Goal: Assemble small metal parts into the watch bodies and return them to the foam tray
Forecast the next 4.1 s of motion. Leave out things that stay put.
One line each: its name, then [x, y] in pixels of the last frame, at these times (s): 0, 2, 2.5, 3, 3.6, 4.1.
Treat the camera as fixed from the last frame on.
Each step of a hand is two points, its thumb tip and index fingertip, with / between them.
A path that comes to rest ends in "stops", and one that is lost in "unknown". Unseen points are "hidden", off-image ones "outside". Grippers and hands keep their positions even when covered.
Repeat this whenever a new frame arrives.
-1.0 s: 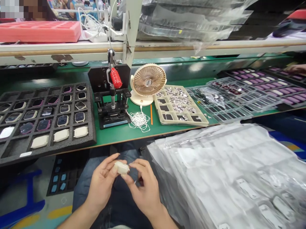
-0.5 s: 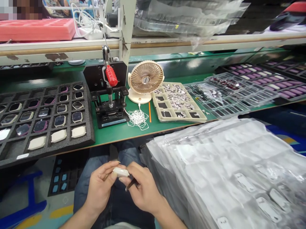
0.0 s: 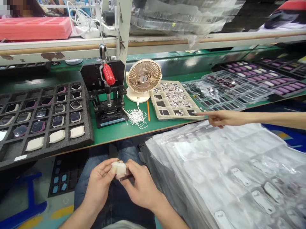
cream watch body: [119, 169] hidden hidden [132, 162] [119, 137] [117, 127]
black tweezers: [127, 177] hidden hidden hidden [132, 129] [94, 54]
right hand: [122, 173]/[126, 178] outside outside [146, 164]/[143, 171] [128, 125]/[130, 142] [92, 58]/[88, 48]

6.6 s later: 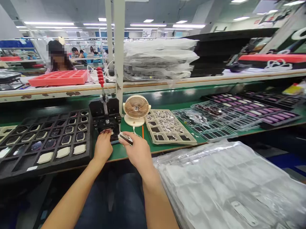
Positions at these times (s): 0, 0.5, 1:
cream watch body: [122, 137] [68, 149] outside
black tweezers: [126, 139] [20, 156] [85, 98]
left hand: [109, 138]/[113, 131] [116, 139]/[110, 129] unknown
right hand: [121, 139]/[122, 133] [25, 158]/[32, 150] [71, 97]/[75, 101]

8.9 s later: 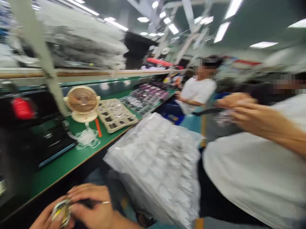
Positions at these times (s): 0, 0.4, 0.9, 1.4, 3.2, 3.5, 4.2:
cream watch body: [61, 213] [56, 208] [57, 207] [57, 208] hidden hidden [69, 216]
black tweezers: [86, 203] [88, 204] [86, 212] [90, 193] [169, 148] [175, 151] [101, 188]
right hand: [71, 207]/[70, 196] [71, 207]/[63, 204] [71, 212]/[59, 212] [80, 195]/[78, 191] [164, 153]/[166, 153] [164, 154]/[165, 154] [84, 196]/[85, 201]

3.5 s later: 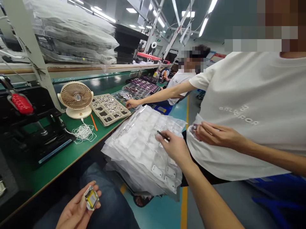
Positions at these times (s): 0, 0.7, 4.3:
cream watch body: hidden [77, 198] [83, 188]
black tweezers: [163, 135] [102, 173] hidden
right hand: [154, 139]/[155, 139] [88, 181]/[89, 186] [83, 196]/[89, 195]

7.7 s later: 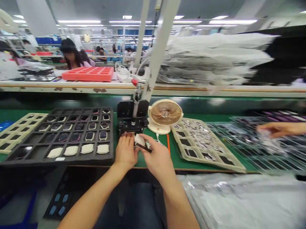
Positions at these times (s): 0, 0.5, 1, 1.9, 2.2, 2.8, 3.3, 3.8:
cream watch body: [140, 141] [89, 147] [34, 153] stops
cream watch body with dark screen: [103, 135] [103, 135] [103, 135] [103, 135] [103, 135] [103, 135] [102, 134] [117, 179]
black tweezers: [144, 147] [35, 145] [89, 113] [144, 145] [163, 156] [158, 184] [165, 188] [159, 193]
red-handled press lever: [135, 83] [135, 83] [135, 83] [136, 110] stops
right hand: [139, 147]/[135, 135] [37, 148]/[43, 141] [81, 107]/[83, 109] [140, 119]/[135, 112] [150, 142]/[146, 148] [145, 173]/[142, 182] [154, 179]/[148, 186] [146, 184]/[142, 177]

